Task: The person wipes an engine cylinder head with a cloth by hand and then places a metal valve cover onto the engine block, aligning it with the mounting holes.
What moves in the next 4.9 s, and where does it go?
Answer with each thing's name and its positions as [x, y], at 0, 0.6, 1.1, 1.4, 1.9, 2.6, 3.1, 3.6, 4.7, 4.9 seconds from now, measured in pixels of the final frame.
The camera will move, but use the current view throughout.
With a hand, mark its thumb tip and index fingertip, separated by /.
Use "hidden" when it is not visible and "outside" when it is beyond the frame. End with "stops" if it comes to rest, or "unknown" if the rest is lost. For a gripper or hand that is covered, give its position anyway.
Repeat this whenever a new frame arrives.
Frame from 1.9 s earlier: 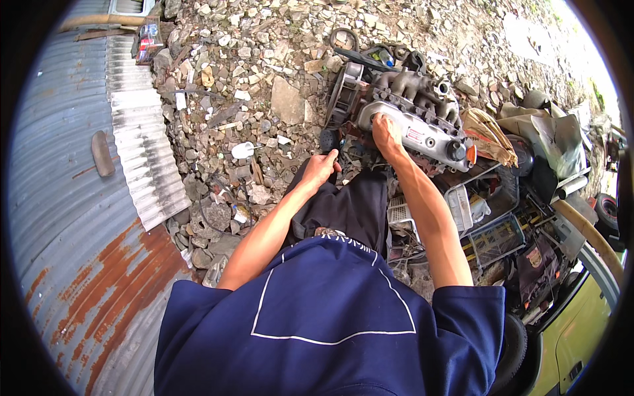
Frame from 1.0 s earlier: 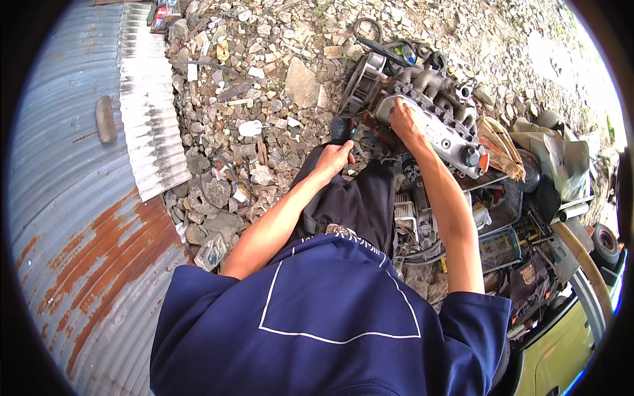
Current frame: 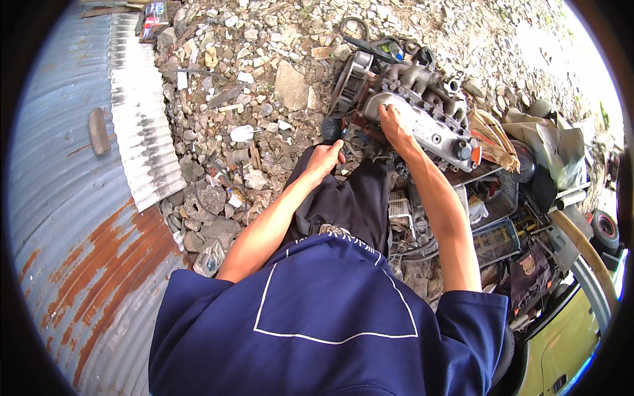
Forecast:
left hand: [342, 140]/[342, 161] [338, 139]/[337, 160] [343, 137]/[340, 158] [340, 137]/[338, 159] [339, 138]/[336, 160] [374, 118]/[375, 101] [380, 118]/[384, 104] stops

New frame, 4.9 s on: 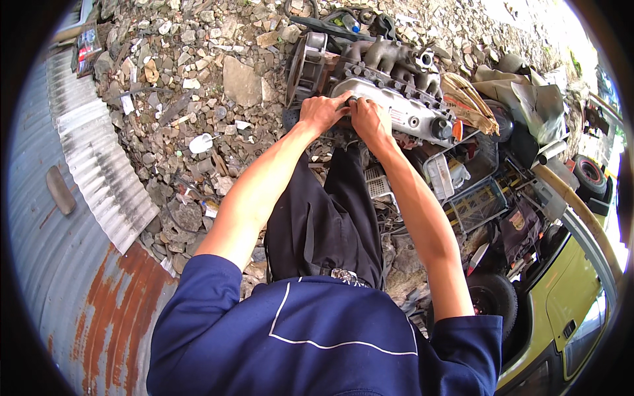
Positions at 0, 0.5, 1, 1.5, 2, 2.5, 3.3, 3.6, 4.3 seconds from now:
left hand: [347, 111]/[351, 91] [346, 111]/[350, 92] [348, 111]/[350, 92] [351, 110]/[348, 91] [348, 110]/[348, 91] [349, 111]/[348, 91] [348, 109]/[349, 91] [345, 110]/[347, 91] [323, 120]/[320, 106]
right hand: [351, 107]/[360, 105] [351, 107]/[359, 103] [352, 111]/[361, 105] [352, 116]/[361, 109] [354, 115]/[361, 101] [353, 117]/[360, 101] [350, 119]/[363, 92] [346, 116]/[358, 101] [336, 113]/[342, 108]

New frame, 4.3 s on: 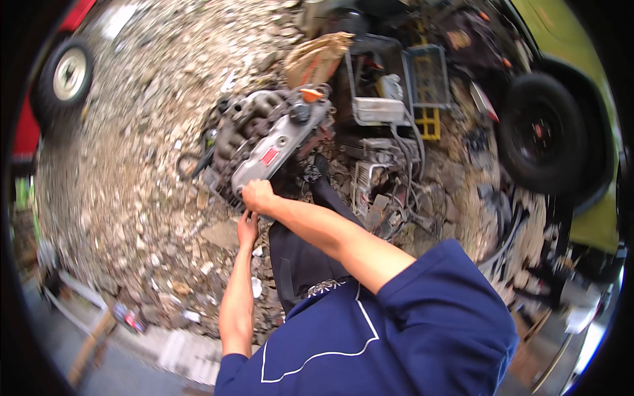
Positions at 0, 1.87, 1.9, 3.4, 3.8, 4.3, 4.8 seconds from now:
left hand: [256, 211]/[249, 206] [302, 149]/[270, 131] [302, 150]/[270, 130] [308, 153]/[275, 136] unknown
right hand: [250, 204]/[251, 196] [333, 104]/[331, 103] [333, 104]/[330, 103] [324, 108]/[330, 106] stops

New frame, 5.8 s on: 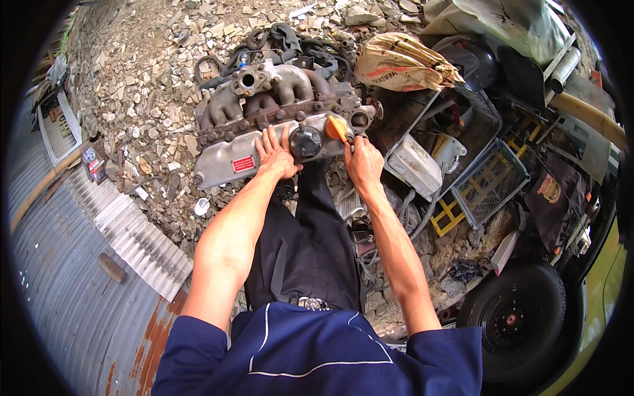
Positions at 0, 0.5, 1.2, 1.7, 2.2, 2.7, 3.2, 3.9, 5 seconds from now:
silver metal valve cover: [269, 154] [269, 154] [269, 154] [269, 154] [271, 153] [293, 141] [292, 138] [288, 138] [273, 151]
right hand: [348, 145]/[356, 146] [348, 145]/[355, 146] [348, 147]/[357, 146] [347, 145]/[355, 146] [336, 155]/[356, 144] [325, 154]/[341, 146] [322, 152]/[334, 146] [321, 152]/[340, 149] [348, 145]/[354, 139]

